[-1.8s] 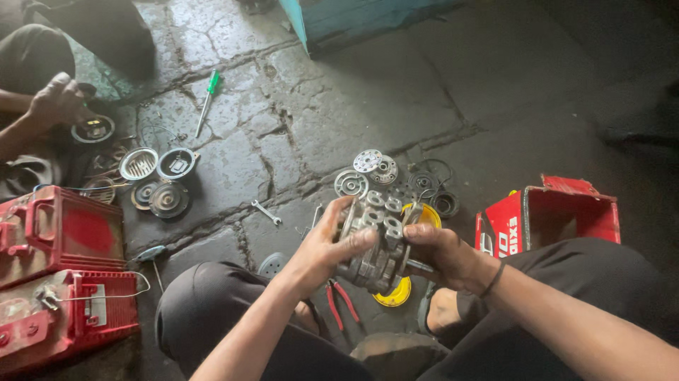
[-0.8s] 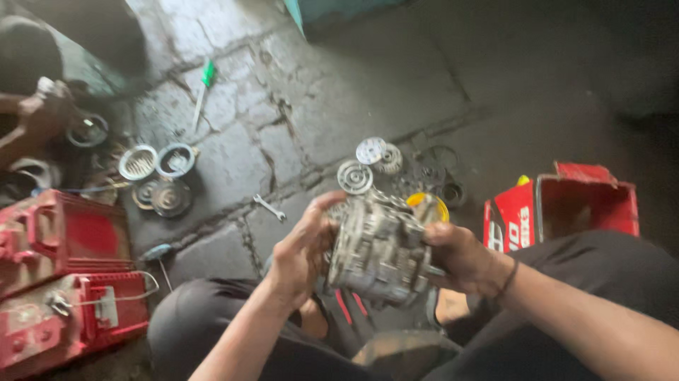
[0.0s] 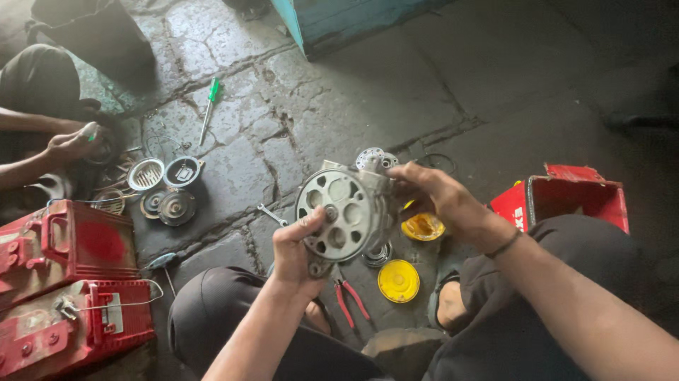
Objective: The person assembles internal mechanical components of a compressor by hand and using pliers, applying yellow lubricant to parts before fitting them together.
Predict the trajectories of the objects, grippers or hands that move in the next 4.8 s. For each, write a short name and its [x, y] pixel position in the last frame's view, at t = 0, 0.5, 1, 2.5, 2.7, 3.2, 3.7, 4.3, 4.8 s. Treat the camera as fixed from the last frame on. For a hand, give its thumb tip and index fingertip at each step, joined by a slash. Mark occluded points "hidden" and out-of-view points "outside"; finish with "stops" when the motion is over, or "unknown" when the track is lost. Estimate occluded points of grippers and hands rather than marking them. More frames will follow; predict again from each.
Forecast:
metal compressor body with shaft: [342, 216] [352, 213] [353, 219] [345, 250] [323, 231] [288, 200] [274, 173] [292, 174] [283, 181]
left hand: [319, 210]/[348, 204] [310, 193]/[343, 193] [329, 209]/[344, 203] [324, 239]/[333, 233] [305, 224]/[323, 220] [266, 194]/[278, 180] [253, 166]/[263, 154] [265, 172]/[274, 163] [257, 182]/[270, 172]
right hand: [407, 171]/[384, 177] [381, 212]/[363, 195] [382, 194]/[364, 196] [361, 244]/[355, 220] [409, 164]/[386, 170] [443, 127]/[419, 142] [435, 123]/[411, 138] [358, 211]/[316, 165] [358, 226]/[313, 196]

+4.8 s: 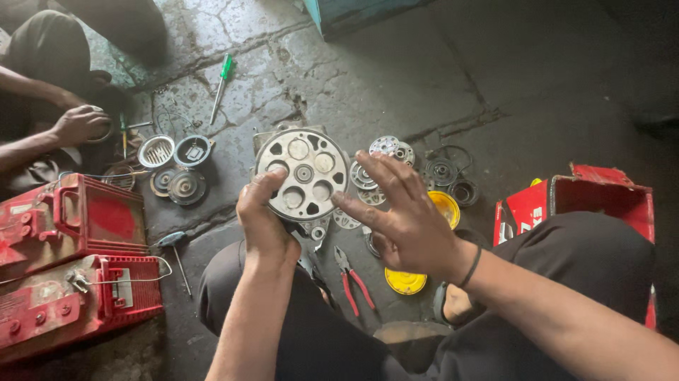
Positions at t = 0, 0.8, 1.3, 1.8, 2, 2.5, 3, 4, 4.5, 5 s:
metal compressor body with shaft: [302, 175] [225, 204] [202, 216] [212, 226] [205, 228] [225, 219] [225, 209] [253, 206] [255, 189] [257, 217]
left hand: [276, 174]/[289, 164] [236, 189]/[289, 161] [228, 202]/[271, 183] [245, 211]/[288, 196] [253, 201]/[283, 194] [255, 208]/[290, 189] [252, 198]/[286, 196] [209, 205]/[236, 176] [226, 183]/[252, 167] [226, 186]/[250, 177]
right hand: [378, 225]/[336, 192] [398, 195]/[395, 146] [392, 199]/[386, 157] [490, 136]/[498, 105] [494, 138]/[502, 107] [487, 138]/[487, 118] [474, 144]/[472, 128] [393, 217]/[393, 202] [363, 246]/[368, 232] [355, 231]/[349, 205]

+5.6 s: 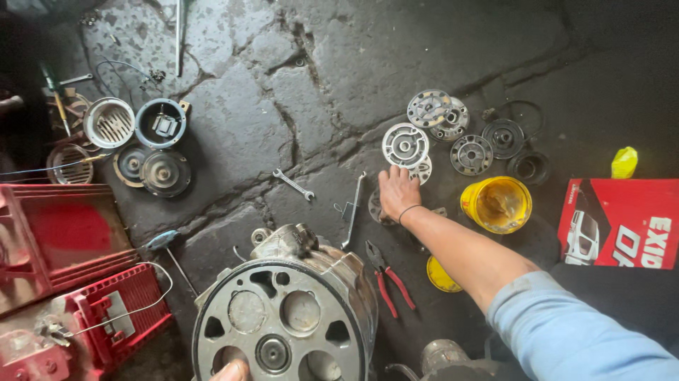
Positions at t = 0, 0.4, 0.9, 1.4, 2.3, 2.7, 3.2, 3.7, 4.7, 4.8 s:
metal compressor body with shaft: [281, 326] [280, 325] [273, 322] [273, 309] [312, 235] [328, 226] [360, 227] [357, 229] [370, 221] [379, 225]
thin round valve plate with petal cutouts: [380, 206] [378, 203] [381, 204] [387, 190] [573, 365] [624, 354] [646, 308] [597, 284] [603, 227] [604, 221]
left hand: [198, 311]/[236, 257] [197, 318]/[232, 263] [187, 327]/[221, 271] [188, 332]/[219, 274] [290, 288]/[308, 236] [313, 269]/[321, 229] [362, 228]/[362, 229] [380, 234]/[336, 237] [396, 218]/[356, 209] [396, 200]/[359, 191]
right hand: [385, 189]/[387, 180] [380, 219]/[385, 186] [379, 221]/[394, 181] [386, 199]/[390, 182] [573, 352]/outside [601, 336]/[656, 374] [619, 298]/[673, 317] [591, 280]/[624, 285] [583, 243]/[607, 239] [582, 223]/[601, 209]

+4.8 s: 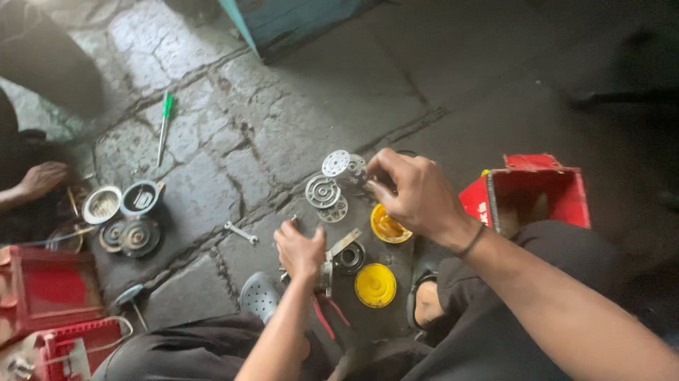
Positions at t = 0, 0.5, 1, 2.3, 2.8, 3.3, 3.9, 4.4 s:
thin round valve plate with petal cutouts: [364, 178] [351, 202] [338, 196] [344, 222] [334, 207] [330, 195] [323, 174] [304, 218]
left hand: [323, 228]/[295, 225] [319, 203]/[324, 204] [303, 199]/[304, 200] [319, 210]/[317, 189] [326, 197]/[333, 192] [382, 151]/[395, 153] [293, 170]/[323, 167] [276, 198]/[301, 192]
right hand: [373, 189]/[376, 178] [372, 181]/[358, 173] [371, 179]/[372, 188] [361, 190]/[354, 199] [362, 169]/[347, 168] [312, 189]/[309, 170] [318, 218]/[338, 130] [285, 260]/[280, 174]

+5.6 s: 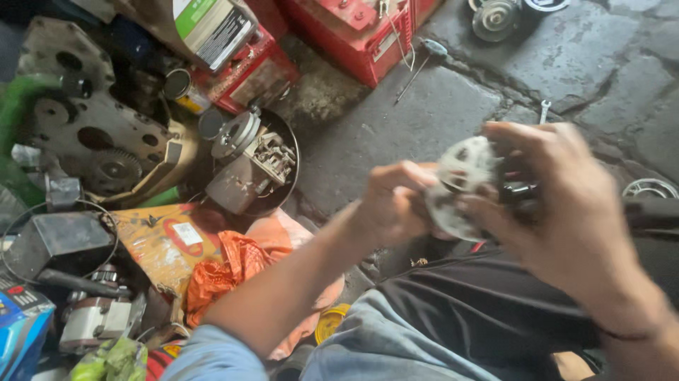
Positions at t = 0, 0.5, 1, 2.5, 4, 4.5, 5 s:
thin round valve plate with petal cutouts: [470, 188] [396, 153] [446, 148] outside outside outside outside
left hand: [425, 183]/[474, 184] [379, 137]/[395, 143] [424, 130]/[433, 130] outside outside outside outside
right hand: [463, 203]/[494, 122] [432, 141]/[430, 139] [484, 140]/[480, 137] outside outside outside outside

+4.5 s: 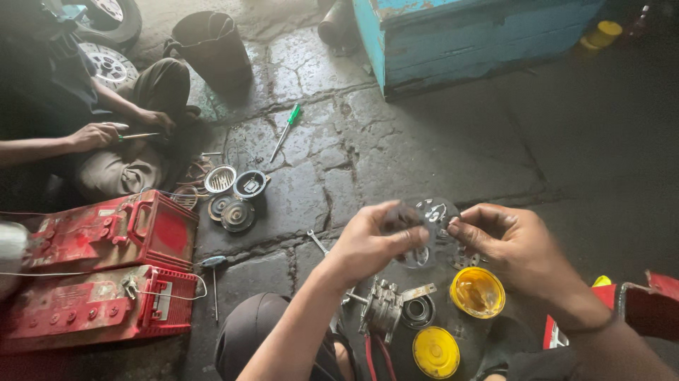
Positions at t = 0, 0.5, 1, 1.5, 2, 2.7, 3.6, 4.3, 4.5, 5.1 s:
thin round valve plate with petal cutouts: [423, 231] [422, 223] [430, 233] [443, 251] [438, 234] [424, 210] [421, 213] [416, 214] [420, 225] [425, 230]
left hand: [424, 228]/[424, 225] [422, 218]/[422, 213] [428, 223]/[427, 216] [443, 256]/[443, 245] [441, 242]/[438, 238] [377, 186]/[431, 207] [376, 185]/[429, 214] [371, 184]/[418, 214] [393, 198]/[426, 228] [391, 198]/[427, 231]
right hand: [452, 229]/[445, 233] [451, 230]/[446, 233] [451, 234]/[444, 232] [453, 241]/[445, 236] [458, 235]/[450, 231] [434, 281]/[425, 254] [429, 295]/[411, 261] [444, 274]/[430, 247] [458, 244]/[451, 197] [460, 248]/[450, 188]

